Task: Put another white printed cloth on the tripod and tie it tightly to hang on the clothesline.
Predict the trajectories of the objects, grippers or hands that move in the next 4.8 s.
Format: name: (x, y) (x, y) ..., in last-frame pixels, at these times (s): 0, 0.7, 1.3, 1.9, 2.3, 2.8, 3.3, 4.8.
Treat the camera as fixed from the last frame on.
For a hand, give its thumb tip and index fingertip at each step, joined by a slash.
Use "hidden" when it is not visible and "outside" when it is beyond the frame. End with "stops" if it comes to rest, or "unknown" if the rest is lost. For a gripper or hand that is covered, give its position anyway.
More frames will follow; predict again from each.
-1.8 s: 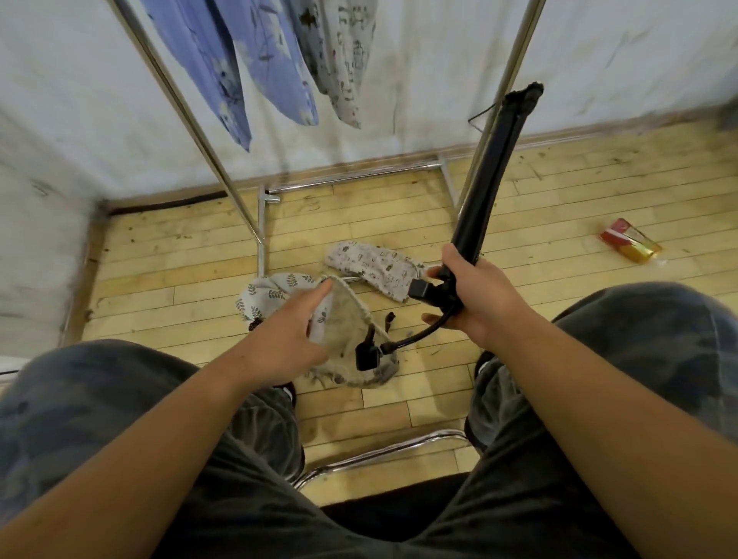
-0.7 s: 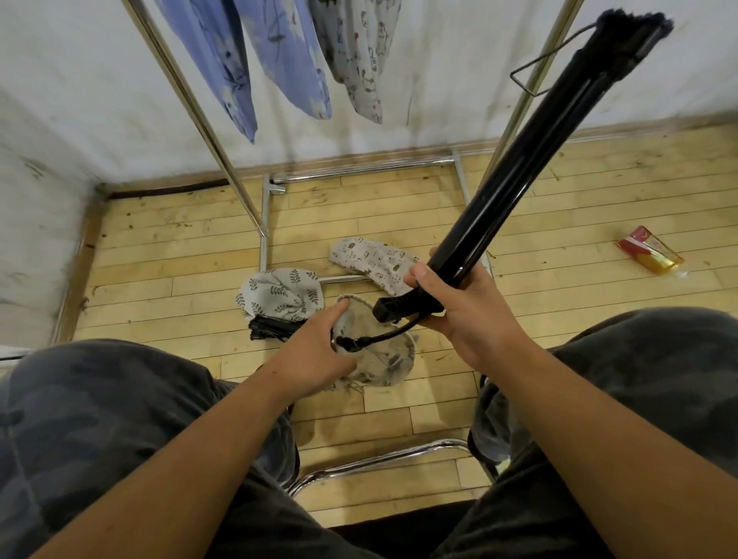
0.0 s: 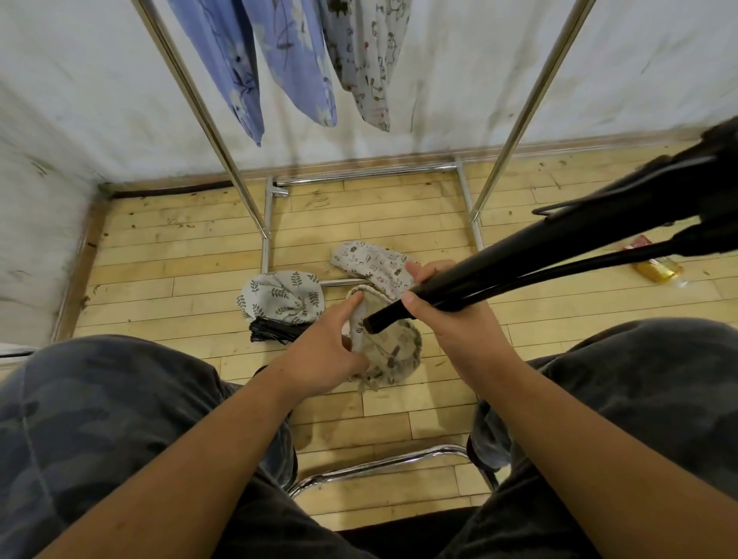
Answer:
black hand air pump: (553, 239) (557, 263) (556, 269) (532, 270) (535, 264) (524, 282) (464, 254) (400, 305)
white leaf-print drawstring cloth bag: (384, 343) (393, 338) (376, 357) (347, 376) (388, 364) (389, 356) (402, 374) (379, 354)
left hand: (368, 359)/(363, 287) (372, 350)/(360, 272) (356, 307)/(363, 292) (361, 316)/(367, 277) (366, 329)/(384, 280) (375, 337)/(399, 284) (375, 338)/(395, 285) (359, 323)/(364, 262)
right hand: (404, 301)/(411, 286) (411, 293)/(408, 270) (410, 320)/(403, 301) (393, 353)/(377, 337) (398, 318)/(396, 304) (398, 305)/(402, 293) (392, 316)/(409, 296) (402, 305)/(403, 279)

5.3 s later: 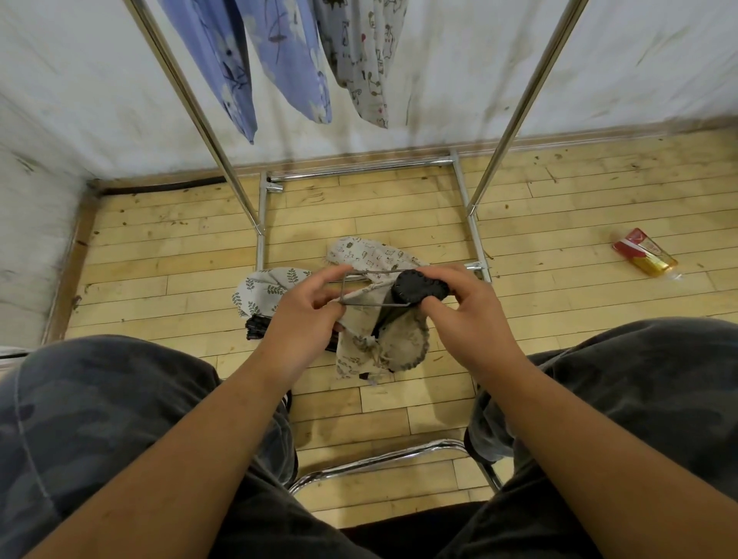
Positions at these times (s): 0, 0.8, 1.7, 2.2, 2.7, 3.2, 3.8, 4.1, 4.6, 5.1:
black hand air pump: (406, 294) (410, 296) (404, 288) (401, 288) (418, 278) (434, 269) stops
white leaf-print drawstring cloth bag: (381, 338) (374, 333) (388, 341) (369, 325) (384, 318) (396, 309) (393, 308) (397, 305) (395, 301) (399, 306)
left hand: (337, 304)/(351, 262) (337, 291)/(355, 268) (365, 315)/(384, 293) (329, 293)/(334, 300) (350, 325)/(342, 327) (347, 303)/(349, 320) (378, 333)/(341, 299) (354, 316)/(352, 313) (323, 287)/(337, 292) (327, 292)/(335, 291)
right hand: (424, 300)/(412, 272) (426, 297)/(415, 270) (410, 298)/(408, 254) (400, 305)/(407, 264) (408, 295)/(425, 260) (422, 281)/(443, 252) (415, 282)/(440, 253) (420, 278)/(445, 250) stops

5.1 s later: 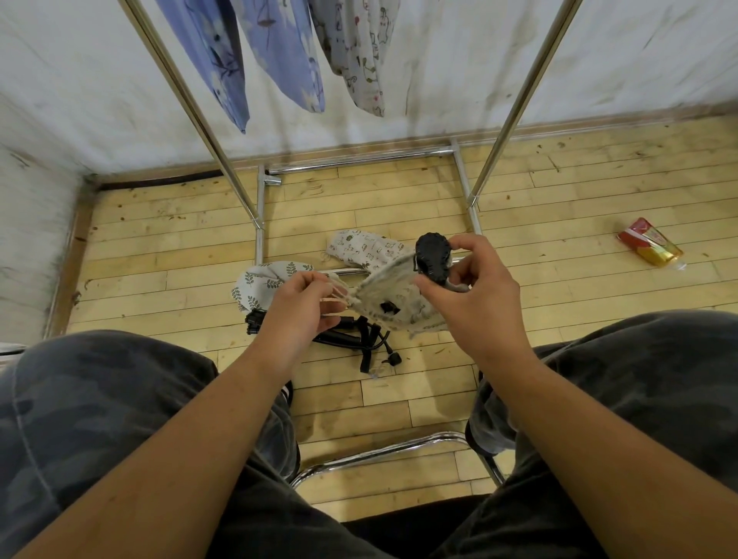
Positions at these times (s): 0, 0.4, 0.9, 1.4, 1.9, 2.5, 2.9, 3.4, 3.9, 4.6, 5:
black hand air pump: (432, 258) (436, 257) (421, 262) (422, 269) (421, 273) (369, 322) (354, 342) (354, 354) (395, 389) (351, 381) (360, 374)
white leaf-print drawstring cloth bag: (398, 300) (400, 299) (390, 307) (393, 305) (393, 313) (369, 349) (384, 333) (376, 353) (406, 371) (395, 407) (397, 395)
left hand: (324, 286)/(332, 285) (338, 283)/(329, 271) (357, 307)/(350, 315) (353, 284)/(367, 301) (355, 277)/(372, 291) (369, 290)/(371, 289) (354, 308)/(358, 305) (335, 323)/(352, 315) (387, 386)/(386, 338) (390, 370)/(385, 372) (390, 365)/(387, 367)
right hand: (420, 272)/(442, 241) (423, 269)/(445, 241) (410, 277)/(433, 244) (411, 282)/(431, 251) (409, 288)/(429, 255) (387, 337)/(367, 292) (428, 311)/(427, 279) (433, 335)/(428, 302) (431, 350)/(415, 311) (397, 358)/(378, 337) (401, 351)/(382, 345)

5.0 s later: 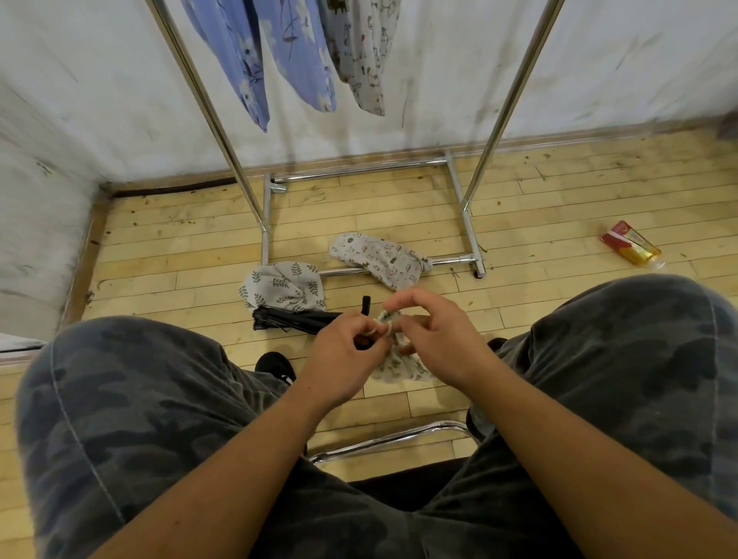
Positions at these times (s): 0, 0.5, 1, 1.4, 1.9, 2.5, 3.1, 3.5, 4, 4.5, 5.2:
black hand air pump: (364, 341) (366, 339) (370, 343) (371, 341) (384, 319) (385, 325) (399, 345) (388, 329) (387, 331) (388, 350) (385, 345)
white leaf-print drawstring cloth bag: (398, 357) (398, 353) (396, 364) (401, 370) (400, 356) (393, 363) (390, 378) (411, 358) (384, 346) (387, 384) (383, 323)
left hand: (391, 333)/(388, 336) (390, 334)/(381, 343) (397, 333)/(395, 340) (393, 334)/(389, 344) (395, 333)/(386, 307) (383, 324)/(392, 320) (394, 330)/(401, 329) (394, 327)/(400, 323) (413, 356)/(381, 298) (417, 350)/(414, 342) (410, 344)/(420, 331)
right hand: (400, 319)/(384, 310) (423, 307)/(407, 302) (385, 348)/(374, 312) (393, 335)/(389, 331) (401, 305)/(405, 319) (400, 312)/(407, 326) (389, 321)/(391, 333) (398, 299)/(393, 320) (394, 318)/(405, 332) (381, 324)/(375, 343) (387, 313)/(383, 340)

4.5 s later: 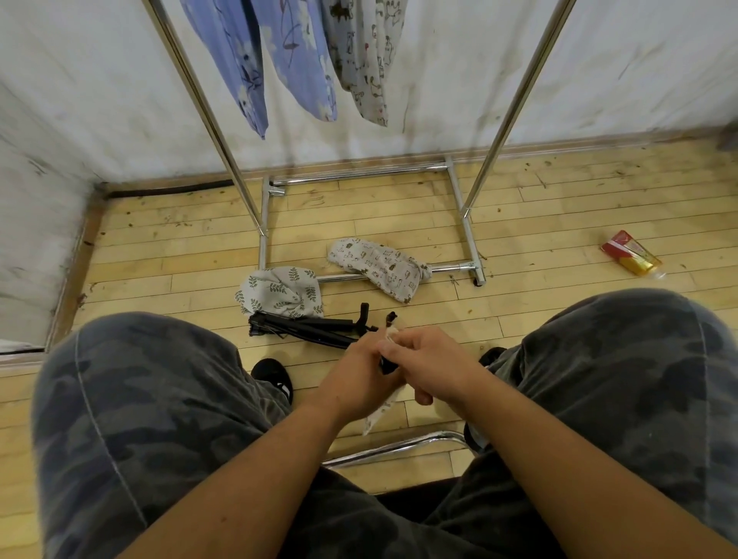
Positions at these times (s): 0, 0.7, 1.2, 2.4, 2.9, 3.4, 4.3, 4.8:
black hand air pump: (387, 364) (384, 360) (382, 347) (382, 351) (389, 347) (388, 347) (387, 349) (402, 341)
white leaf-print drawstring cloth bag: (386, 401) (383, 338) (397, 376) (399, 326) (394, 331) (377, 356) (386, 336) (377, 343)
left hand: (417, 365)/(414, 356) (410, 359)/(420, 346) (412, 344)/(409, 334) (411, 356)/(408, 331) (419, 354)/(394, 308) (387, 378)/(390, 358) (412, 356)/(399, 313) (406, 343)/(378, 298)
right hand: (381, 340)/(374, 359) (387, 329)/(383, 356) (384, 324)/(377, 339) (391, 324)/(392, 358) (403, 299)/(412, 339) (376, 321)/(399, 368) (398, 306)/(400, 347) (397, 293)/(382, 330)

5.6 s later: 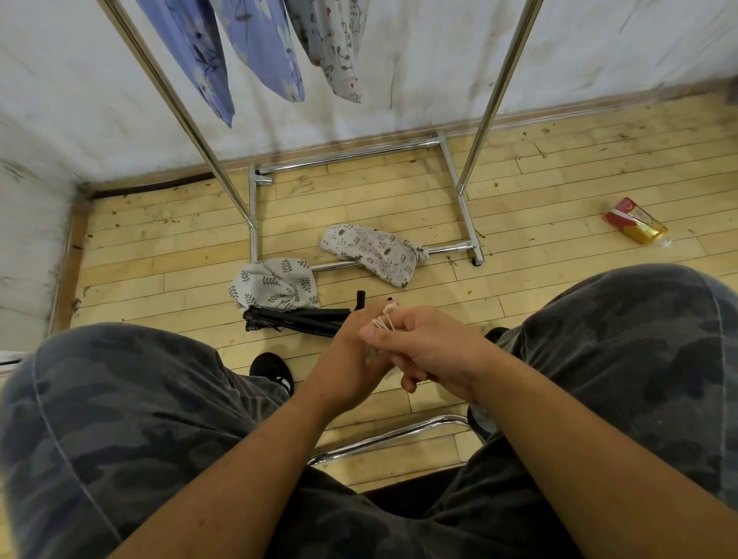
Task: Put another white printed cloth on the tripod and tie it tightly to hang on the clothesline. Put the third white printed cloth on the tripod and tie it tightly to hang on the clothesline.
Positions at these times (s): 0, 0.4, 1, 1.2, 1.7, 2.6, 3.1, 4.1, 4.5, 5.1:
black hand air pump: hidden hidden (386, 316) (393, 302) (415, 188) outside outside outside outside hidden
white leaf-print drawstring cloth bag: (377, 343) (379, 355) (383, 335) (386, 334) (388, 269) (402, 64) outside outside outside outside
left hand: (403, 343)/(403, 327) (410, 353)/(410, 325) (390, 329)/(404, 279) (373, 278)/(388, 279) (416, 113)/(439, 110) unknown
right hand: (364, 330)/(368, 350) (363, 317)/(370, 349) (375, 275)/(377, 304) (365, 243)/(375, 289) (399, 111)/(433, 154) unknown

